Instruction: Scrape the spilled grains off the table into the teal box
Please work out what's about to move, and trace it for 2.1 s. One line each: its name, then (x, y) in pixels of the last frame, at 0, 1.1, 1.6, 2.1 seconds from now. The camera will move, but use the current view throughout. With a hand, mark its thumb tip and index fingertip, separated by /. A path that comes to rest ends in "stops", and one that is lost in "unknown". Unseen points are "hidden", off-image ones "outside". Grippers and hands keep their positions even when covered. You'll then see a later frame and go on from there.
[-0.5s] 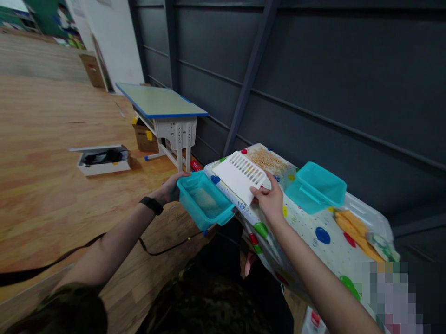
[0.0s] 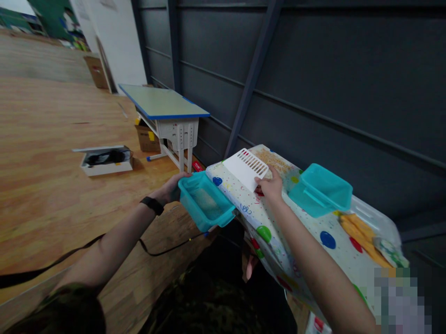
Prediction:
white slotted plastic scraper: (246, 169) (238, 176) (243, 172) (247, 170)

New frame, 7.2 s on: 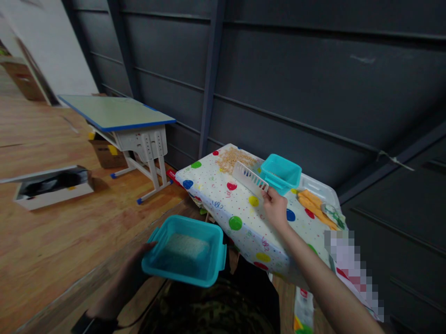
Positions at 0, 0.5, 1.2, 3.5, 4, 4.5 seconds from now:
teal plastic box with white grains: (185, 250) (186, 250) (189, 251) (203, 228) stops
white slotted plastic scraper: (250, 179) (245, 180) (239, 175) (247, 205) (253, 193) (242, 201)
left hand: (159, 243)/(159, 248) (158, 244)/(158, 247) (161, 243)/(162, 248) (185, 205)/(187, 211) (184, 204)/(186, 212) (184, 204)/(183, 212)
right hand: (263, 192)/(264, 199) (260, 192)/(264, 200) (254, 186)/(254, 192) (260, 212)/(269, 197) (264, 201)/(276, 187) (257, 207)/(263, 192)

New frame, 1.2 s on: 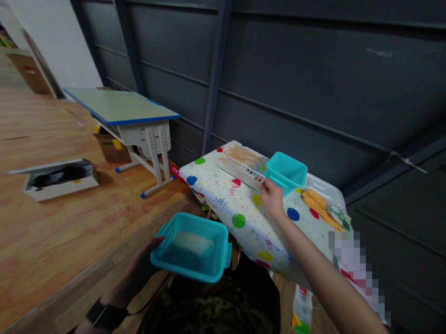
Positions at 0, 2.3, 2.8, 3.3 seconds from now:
teal plastic box with white grains: (192, 247) (206, 225) stops
white slotted plastic scraper: (244, 173) (251, 203) (257, 191) (246, 199)
left hand: (165, 238)/(166, 242) (189, 201)/(191, 207) (188, 200)/(189, 208) (188, 200)/(187, 208)
right hand: (258, 184)/(259, 190) (265, 211)/(273, 196) (269, 200)/(281, 186) (261, 206)/(268, 190)

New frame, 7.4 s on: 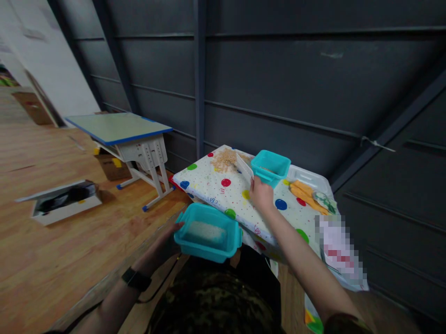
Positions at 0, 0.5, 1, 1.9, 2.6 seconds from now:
white slotted plastic scraper: (245, 171) (236, 171) (234, 172) (229, 171) (240, 172)
right hand: (252, 182)/(253, 181) (244, 182)/(243, 182) (242, 184)/(242, 181) (240, 182)/(237, 185) (248, 179)/(246, 180)

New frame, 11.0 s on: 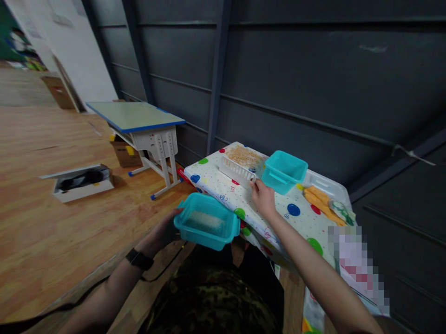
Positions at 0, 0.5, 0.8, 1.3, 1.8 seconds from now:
white slotted plastic scraper: (236, 172) (235, 172) (233, 177) (229, 182) (227, 177)

